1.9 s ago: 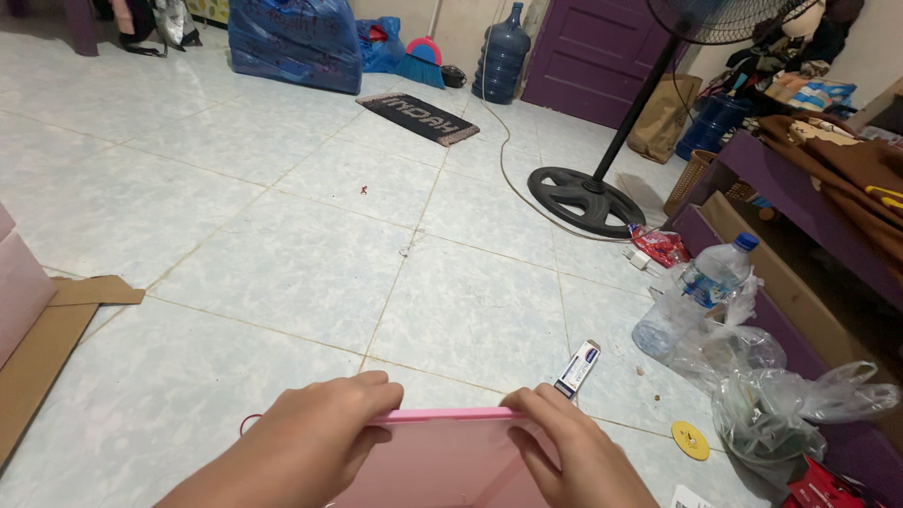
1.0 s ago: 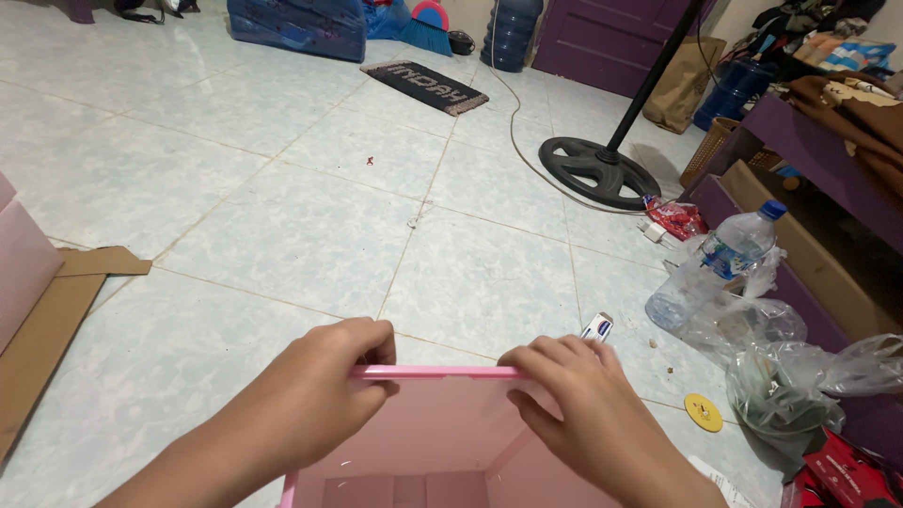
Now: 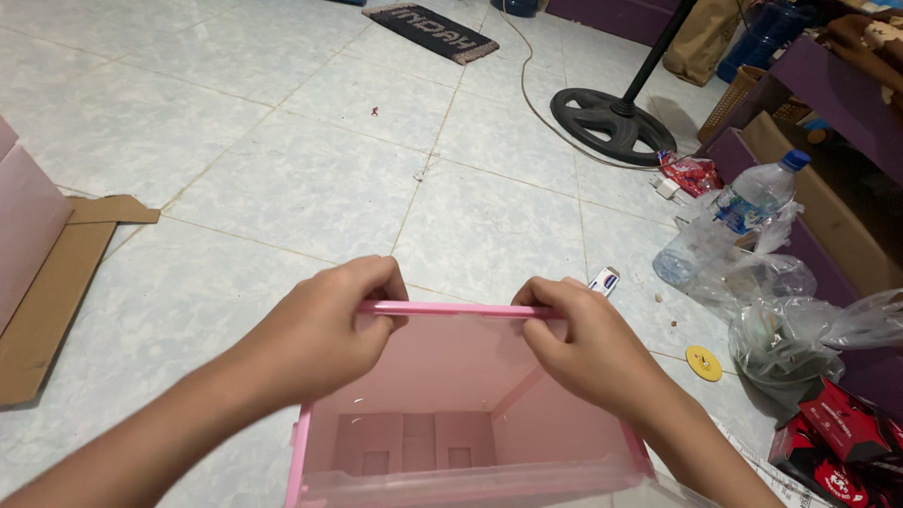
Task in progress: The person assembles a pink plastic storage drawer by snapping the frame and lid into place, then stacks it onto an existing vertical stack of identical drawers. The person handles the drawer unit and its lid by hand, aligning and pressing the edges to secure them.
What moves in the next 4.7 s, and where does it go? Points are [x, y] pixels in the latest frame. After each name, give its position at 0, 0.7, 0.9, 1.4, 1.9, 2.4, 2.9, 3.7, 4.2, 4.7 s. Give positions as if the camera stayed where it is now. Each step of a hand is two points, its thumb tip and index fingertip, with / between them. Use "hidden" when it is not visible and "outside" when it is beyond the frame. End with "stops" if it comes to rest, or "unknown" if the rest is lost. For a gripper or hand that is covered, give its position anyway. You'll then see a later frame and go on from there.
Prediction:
pink plastic storage box with clear hinged lid: [459, 412] [469, 417] [473, 418] [486, 415] [473, 414] [478, 405] [496, 402] [462, 342] [490, 346] [448, 336]
left hand: [399, 323]/[394, 317] [443, 320]/[431, 341] [440, 327]/[425, 310] [394, 329]/[415, 325] [440, 338]/[431, 303] [410, 316]/[414, 310] [396, 323]/[412, 316] [411, 376]/[424, 365] [411, 380]/[394, 369] [398, 365]/[394, 321]
right hand: [536, 326]/[526, 318] [529, 320]/[533, 335] [541, 317]/[538, 315] [551, 364]/[531, 311] [565, 360]/[550, 336] [743, 460]/[685, 422] [629, 346]/[632, 313] [653, 309]/[662, 225] [570, 287]/[566, 241] [516, 364]/[520, 326]

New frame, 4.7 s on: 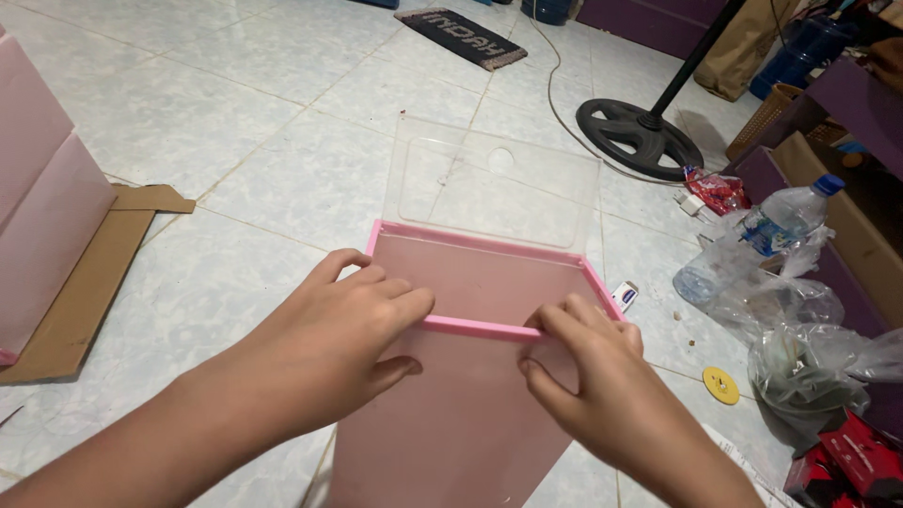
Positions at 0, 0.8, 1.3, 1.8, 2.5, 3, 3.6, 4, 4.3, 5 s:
pink plastic storage box with clear hinged lid: [466, 346] [489, 344] [485, 349] [483, 351] [492, 366] [483, 365] [483, 361] [487, 330] [470, 328] [467, 322]
left hand: [415, 371]/[414, 328] [445, 348]/[404, 346] [452, 354]/[420, 357] [478, 316]/[436, 339] [496, 436]/[470, 379] [439, 429]/[435, 411] [475, 458]/[465, 414] [453, 386]/[461, 335] [505, 505]/[491, 437] [455, 460]/[489, 441]
right hand: [533, 378]/[538, 340] [453, 385]/[470, 359] [453, 381]/[451, 338] [549, 353]/[558, 361] [561, 432]/[570, 435] [504, 465]/[525, 439] [590, 499]/[570, 434] [536, 483]/[536, 430] [504, 469]/[506, 428] [520, 476]/[514, 408]

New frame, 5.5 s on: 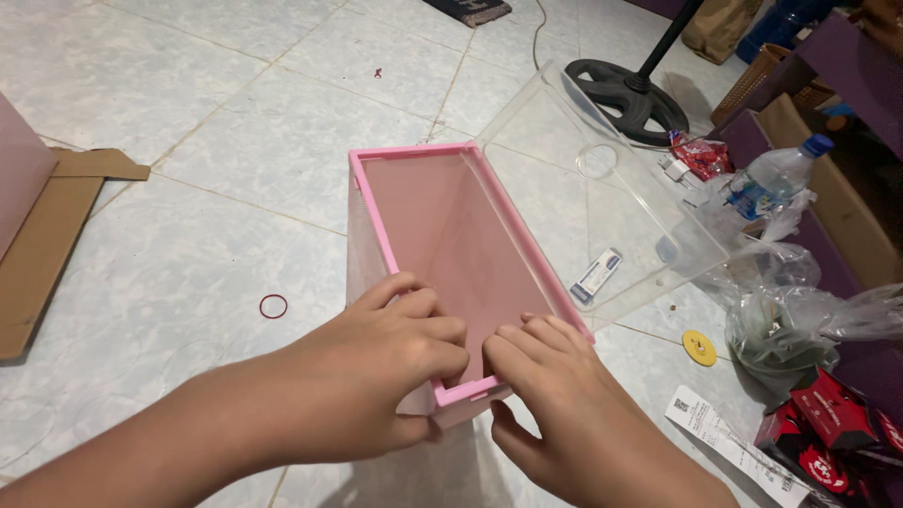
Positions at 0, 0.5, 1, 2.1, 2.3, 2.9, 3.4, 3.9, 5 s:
pink plastic storage box with clear hinged lid: [451, 279] [463, 273] [487, 283] [504, 296] [488, 296] [489, 305] [485, 312] [465, 314] [484, 310]
left hand: [441, 437]/[442, 404] [448, 417]/[471, 347] [429, 330]/[427, 310] [458, 340]/[416, 341] [435, 335]/[399, 344] [353, 151]/[344, 116] [380, 185]/[409, 203] [449, 301]/[442, 220] [454, 314]/[392, 178]
right hand: [494, 417]/[492, 375] [449, 402]/[488, 373] [606, 356]/[560, 309] [476, 378]/[473, 338] [578, 291]/[571, 255] [761, 227]/[712, 189] [808, 247]/[751, 208] [494, 342]/[505, 334] [536, 308]/[630, 203]

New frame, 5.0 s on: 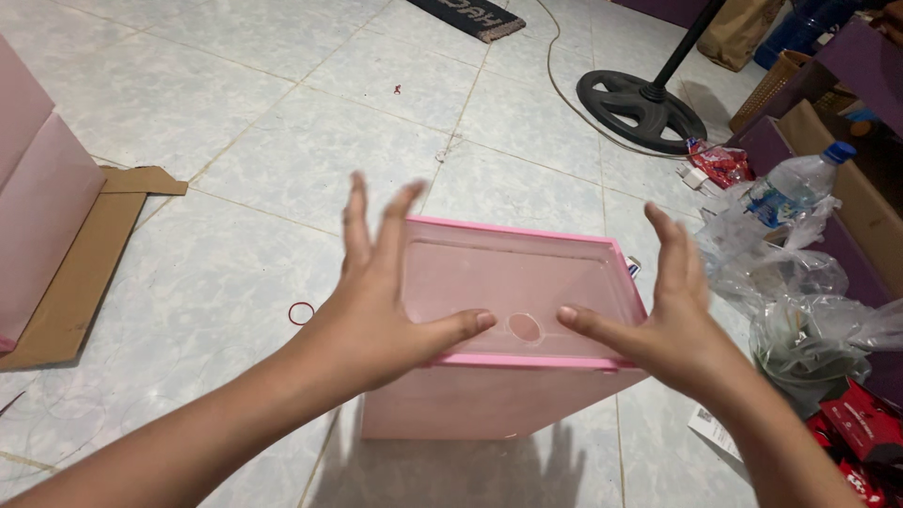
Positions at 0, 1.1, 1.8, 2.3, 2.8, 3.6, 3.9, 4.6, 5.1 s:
pink plastic storage box with clear hinged lid: [505, 325] [467, 357] [467, 371] [447, 364] [452, 466] [468, 491] [464, 460] [472, 340] [464, 351]
left hand: [477, 329]/[416, 200] [423, 229]/[428, 223] [389, 222]/[380, 262] [368, 326]/[375, 280] [381, 387]/[420, 359] [392, 412]/[365, 434] [398, 345]/[403, 348] [421, 311]/[419, 258] [405, 270]/[400, 268]
right hand: [555, 323]/[646, 220] [586, 320]/[578, 307] [620, 303]/[570, 339] [531, 396]/[555, 379] [484, 379]/[487, 351] [491, 407]/[499, 414] [508, 348]/[505, 356] [488, 340]/[510, 288] [541, 308]/[542, 278]

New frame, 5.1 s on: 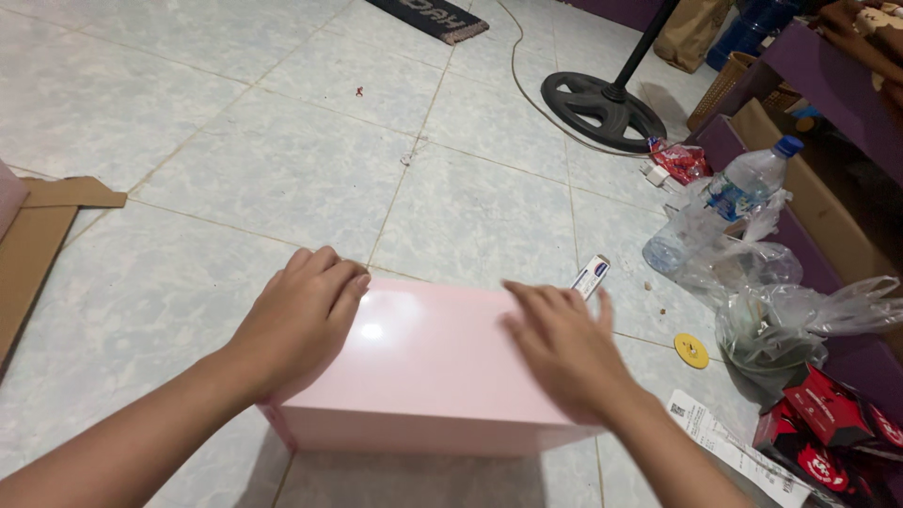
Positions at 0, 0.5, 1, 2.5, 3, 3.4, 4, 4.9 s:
pink plastic storage box with clear hinged lid: [430, 367] [437, 380] [437, 390] [423, 402] [371, 287] [373, 297] [377, 292] [384, 316]
left hand: [362, 284]/[359, 281] [359, 288]/[363, 286] [367, 298]/[370, 299] [324, 342]/[314, 308] [400, 320]/[432, 292] [390, 315]/[379, 225] [339, 245]/[299, 172] [305, 220]/[280, 197]
right hand: [509, 318]/[511, 286] [530, 309]/[532, 318] [487, 319]/[489, 330] [478, 405]/[475, 384] [582, 264]/[596, 195] [452, 332]/[438, 274] [389, 294]/[396, 290] [392, 349]/[398, 343]

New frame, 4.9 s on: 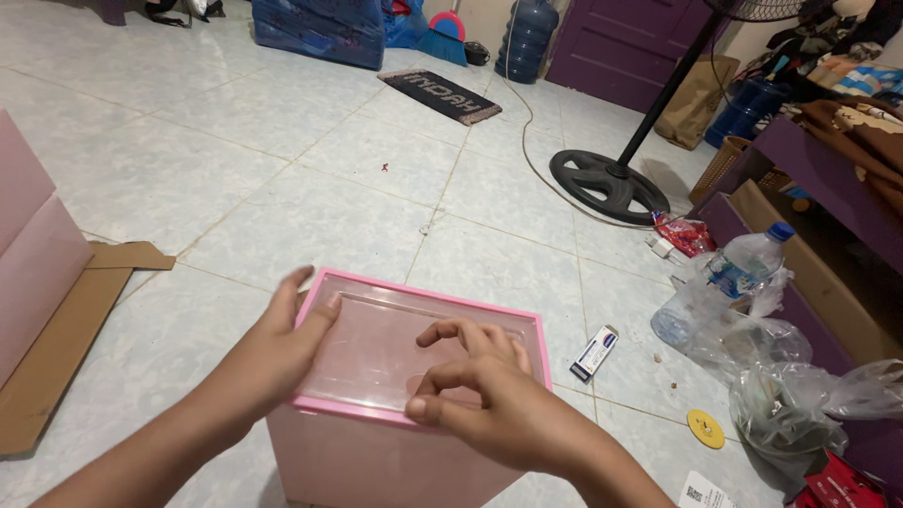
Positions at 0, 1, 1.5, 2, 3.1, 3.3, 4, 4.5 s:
pink plastic storage box with clear hinged lid: [406, 384] [415, 394] [414, 406] [371, 374] [162, 261] [157, 265] [89, 272] [112, 277]
left hand: [343, 296]/[322, 273] [316, 303]/[324, 274] [330, 297]/[314, 289] [217, 316]/[223, 250] outside/[21, 312] outside/[32, 324] outside outside/[3, 357]
right hand: [414, 416]/[418, 410] [499, 379]/[566, 287] [510, 376]/[538, 341] [538, 308]/[519, 304] [275, 326]/[309, 287] [269, 316]/[296, 299] [193, 301]/[229, 289] [188, 325]/[231, 322]

